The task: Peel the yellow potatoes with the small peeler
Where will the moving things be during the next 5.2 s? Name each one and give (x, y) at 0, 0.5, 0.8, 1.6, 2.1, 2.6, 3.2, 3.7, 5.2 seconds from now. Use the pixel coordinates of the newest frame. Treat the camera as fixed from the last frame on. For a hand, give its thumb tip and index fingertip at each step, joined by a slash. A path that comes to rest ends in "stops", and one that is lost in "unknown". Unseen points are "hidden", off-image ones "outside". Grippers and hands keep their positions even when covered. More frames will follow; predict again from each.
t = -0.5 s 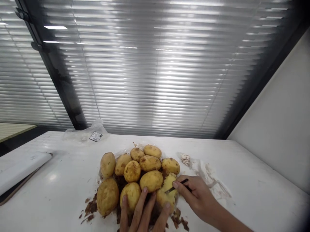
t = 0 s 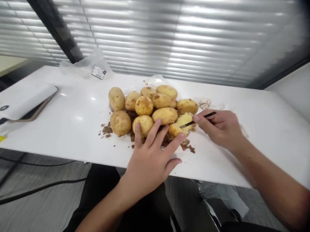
small black peeling knife: (198, 120) (197, 119) (197, 119) (196, 114) (193, 116) (191, 116) (195, 117) (196, 119) (233, 98)
left hand: (181, 159)/(184, 136) (180, 159)/(183, 135) (178, 158)/(184, 134) (176, 155)/(183, 134) (175, 153)/(184, 133) (176, 154)/(184, 133) (178, 154)/(183, 133) (178, 155)/(181, 133) (164, 136)/(167, 132)
right hand: (191, 117)/(194, 128) (194, 115)/(200, 131) (195, 114)/(196, 131) (192, 111)/(188, 127) (190, 111)/(188, 127) (189, 112)/(187, 126) (192, 110)/(201, 127) (192, 112)/(207, 128) (237, 90)/(225, 110)

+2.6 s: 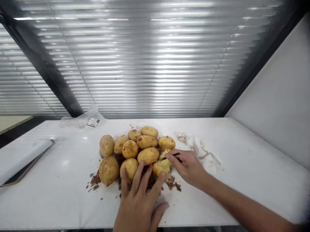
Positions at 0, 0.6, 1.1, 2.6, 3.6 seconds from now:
small black peeling knife: (170, 156) (173, 157) (174, 159) (192, 140) (194, 143)
left hand: (165, 198)/(166, 174) (167, 198)/(166, 174) (168, 199)/(165, 174) (150, 180)/(154, 174) (140, 176)/(148, 173)
right hand: (167, 153)/(170, 165) (169, 151)/(180, 165) (169, 153)/(185, 165) (191, 136)/(191, 149) (195, 134)/(197, 154)

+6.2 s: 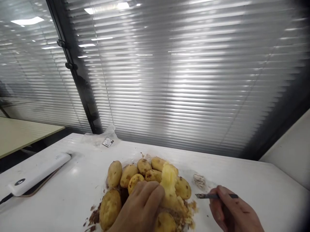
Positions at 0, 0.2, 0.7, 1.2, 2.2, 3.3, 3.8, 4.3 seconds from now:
small black peeling knife: (216, 196) (214, 197) (207, 197) (192, 193) (198, 202) (208, 198) (199, 209) (212, 197)
partly peeled yellow potato: (168, 186) (169, 190) (171, 196) (172, 199) (174, 202) (181, 208) (179, 205) (184, 207)
left hand: (156, 201)/(164, 198) (156, 202)/(166, 200) (160, 203)/(170, 195) (158, 203)/(169, 195) (155, 208)/(169, 203) (163, 201)/(181, 204) (165, 199)/(173, 191) (178, 219)/(175, 200)
right hand: (216, 186)/(210, 202) (214, 187)/(211, 205) (205, 187)/(205, 212) (191, 183)/(193, 212) (198, 192)/(189, 202) (208, 186)/(198, 198) (196, 199)/(194, 223) (210, 189)/(200, 196)

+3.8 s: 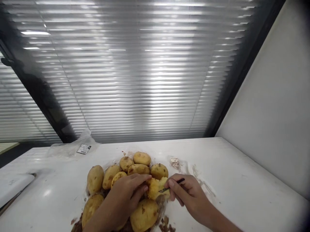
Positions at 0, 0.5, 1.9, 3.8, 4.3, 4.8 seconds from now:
small black peeling knife: (171, 186) (180, 173) (168, 181) (172, 181) (172, 174) (174, 184)
partly peeled yellow potato: (158, 188) (163, 188) (158, 191) (157, 192) (154, 194) (152, 197)
left hand: (146, 187)/(153, 178) (159, 199)/(156, 186) (156, 198)/(154, 191) (146, 189)/(149, 180) unknown
right hand: (168, 178)/(169, 197) (178, 167)/(174, 175) (164, 176)/(165, 191) (169, 174)/(167, 186) (170, 175)/(166, 179) (176, 191)/(167, 184)

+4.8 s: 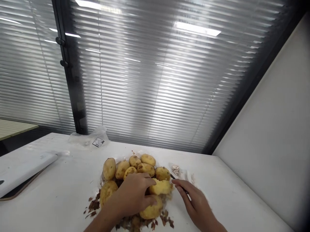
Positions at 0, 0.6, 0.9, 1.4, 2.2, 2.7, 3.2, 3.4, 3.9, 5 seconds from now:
small black peeling knife: (177, 182) (170, 178) (170, 178) (171, 182) (165, 172) (173, 167) (175, 182) (170, 186) (169, 175) (177, 178)
partly peeled yellow potato: (160, 187) (159, 185) (158, 187) (157, 185) (160, 188) (163, 189) (160, 188) (158, 188) (154, 187) (159, 190)
oval unpeeled yellow potato: (151, 207) (152, 206) (151, 207) (150, 202) (156, 202) (156, 202) (156, 204) (154, 206) (148, 207) (153, 209)
left hand: (155, 207)/(155, 192) (148, 213)/(149, 201) (144, 219)/(151, 200) (143, 210)/(148, 198) (150, 189)/(150, 184) (164, 193)/(160, 188) (149, 194)/(147, 196) (147, 195)/(147, 199) (143, 200)/(144, 201) (149, 217)/(152, 198)
right hand: (179, 187)/(172, 182) (170, 192)/(165, 175) (167, 192)/(165, 175) (166, 193)/(168, 176) (163, 163)/(161, 175) (173, 159)/(168, 169) (174, 186)/(167, 178) (168, 195)/(164, 180) (162, 186)/(163, 173) (168, 185)/(170, 174)

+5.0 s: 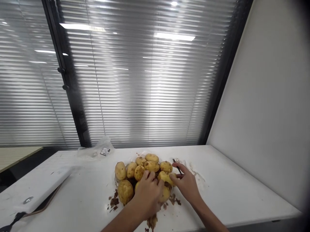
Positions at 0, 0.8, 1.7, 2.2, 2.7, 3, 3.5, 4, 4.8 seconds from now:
small black peeling knife: (178, 168) (170, 181) (174, 174) (171, 175) (173, 173) (173, 175) (171, 177) (173, 174) (174, 174)
partly peeled yellow potato: (166, 179) (162, 190) (160, 186) stops
oval unpeeled yellow potato: (163, 193) (149, 155) stops
left hand: (162, 201)/(161, 187) (150, 156)/(147, 151) (160, 185)/(158, 184) (158, 195)/(157, 188) unknown
right hand: (172, 174)/(172, 166) (165, 194)/(167, 180) (171, 170)/(172, 184) (168, 173)/(168, 183) (170, 170)/(168, 180) (170, 170)/(169, 180) (169, 173)/(169, 182) (171, 173)/(169, 180) (171, 171)/(170, 179)

